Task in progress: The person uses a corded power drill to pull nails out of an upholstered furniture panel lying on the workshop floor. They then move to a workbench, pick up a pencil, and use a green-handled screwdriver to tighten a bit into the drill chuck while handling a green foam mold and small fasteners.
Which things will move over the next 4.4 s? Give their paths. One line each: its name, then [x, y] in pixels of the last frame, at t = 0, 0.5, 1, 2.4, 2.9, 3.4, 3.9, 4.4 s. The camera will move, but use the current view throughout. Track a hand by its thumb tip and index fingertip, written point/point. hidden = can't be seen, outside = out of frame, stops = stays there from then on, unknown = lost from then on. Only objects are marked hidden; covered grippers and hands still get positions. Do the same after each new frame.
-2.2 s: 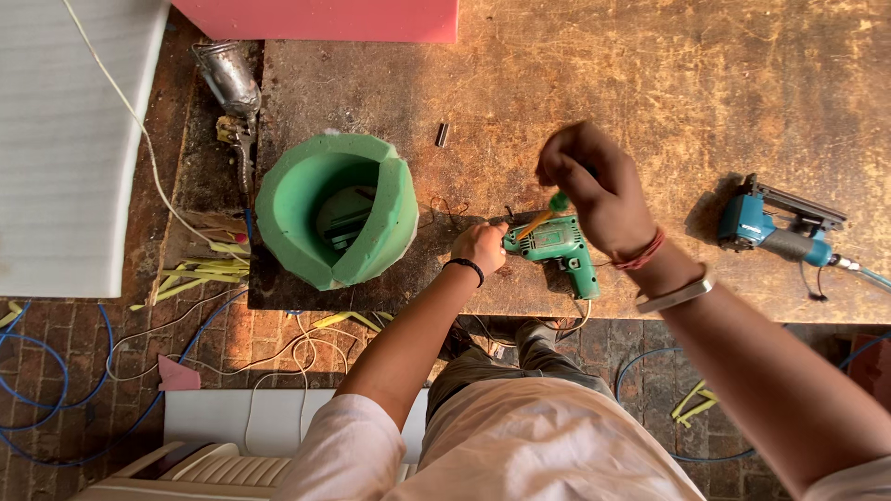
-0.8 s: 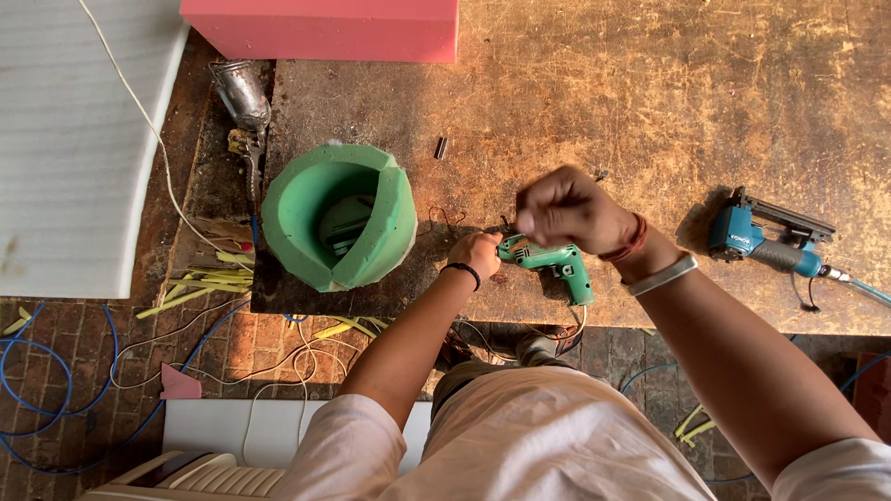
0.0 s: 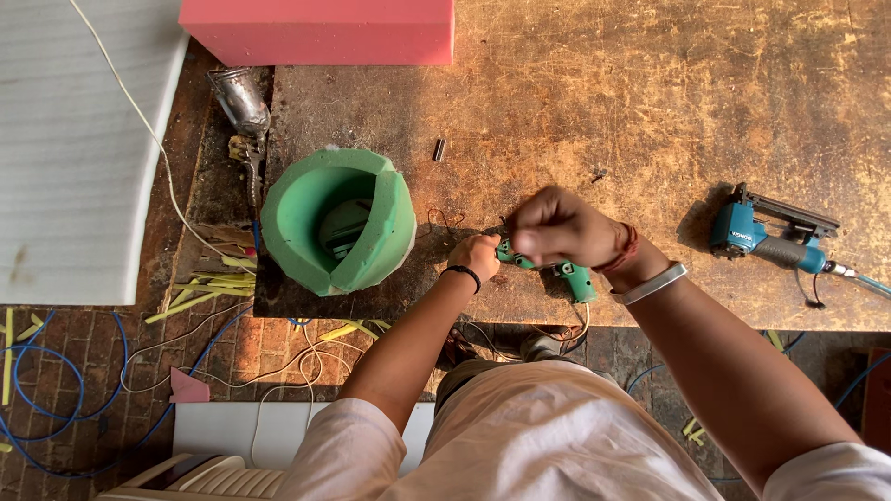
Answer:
green-handled screwdriver: [524, 232] [528, 229] hidden [495, 215] hidden hidden hidden hidden
green corded power drill: [554, 264] [551, 256] [552, 264] [469, 371] stops
left hand: [488, 257]/[493, 247] [488, 256]/[493, 241] [491, 252]/[490, 247] [505, 237]/[510, 235] [497, 240]/[504, 245] [505, 232]/[505, 230] [513, 239]/[505, 223] [525, 233]/[527, 236]
right hand: [529, 229]/[538, 261] [516, 194]/[533, 214] [482, 242]/[525, 239] [473, 240]/[457, 213] [461, 225]/[494, 258] [465, 238]/[509, 233] [506, 255]/[502, 250] [507, 243]/[516, 228]

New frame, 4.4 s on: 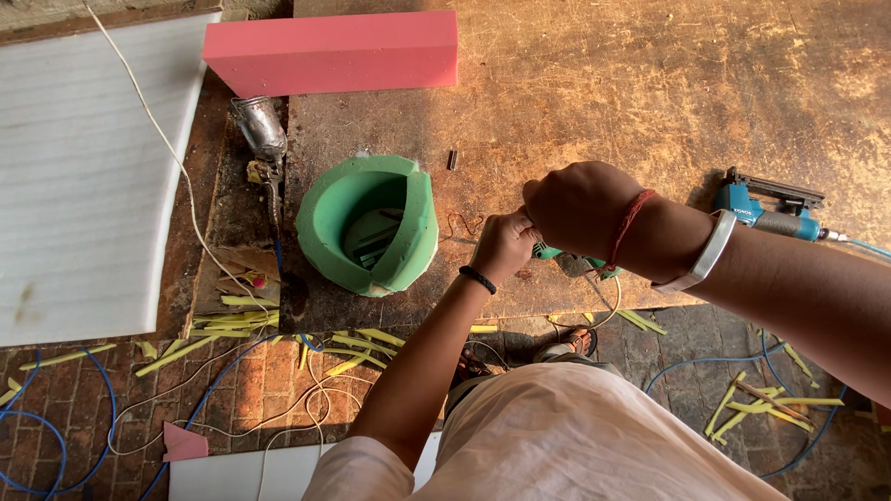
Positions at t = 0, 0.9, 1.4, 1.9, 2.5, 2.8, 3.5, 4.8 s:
left hand: [546, 222]/[548, 226] [547, 228]/[558, 234] [561, 239]/[548, 231] [535, 242]/[527, 251] [554, 237]/[561, 226] [547, 230]/[550, 222] [542, 240]/[554, 226] [547, 233]/[536, 220]
right hand: [542, 220]/[548, 207] [562, 241]/[561, 232] [561, 251]/[542, 218] [556, 258]/[548, 248] [562, 237]/[554, 227] [544, 252]/[524, 232] [550, 244]/[542, 245] [526, 221]/[527, 197]

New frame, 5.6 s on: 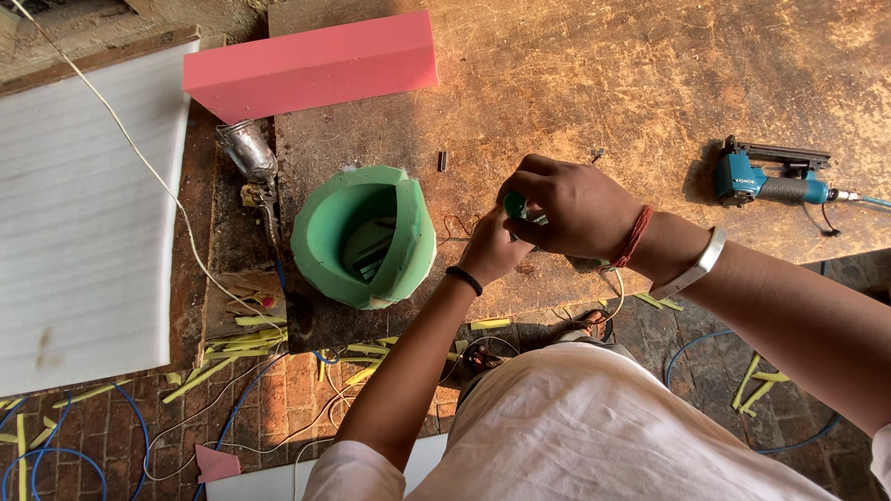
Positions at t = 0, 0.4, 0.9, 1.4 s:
green-handled screwdriver: [517, 207] [522, 214] [588, 175] [651, 176]
left hand: [537, 228]/[536, 208] [534, 223]/[523, 219] [514, 253]/[511, 240] [502, 234]/[496, 243]
right hand: [512, 227]/[505, 201] [516, 236]/[516, 212] [581, 189]/[577, 179] [636, 187]/[632, 174]

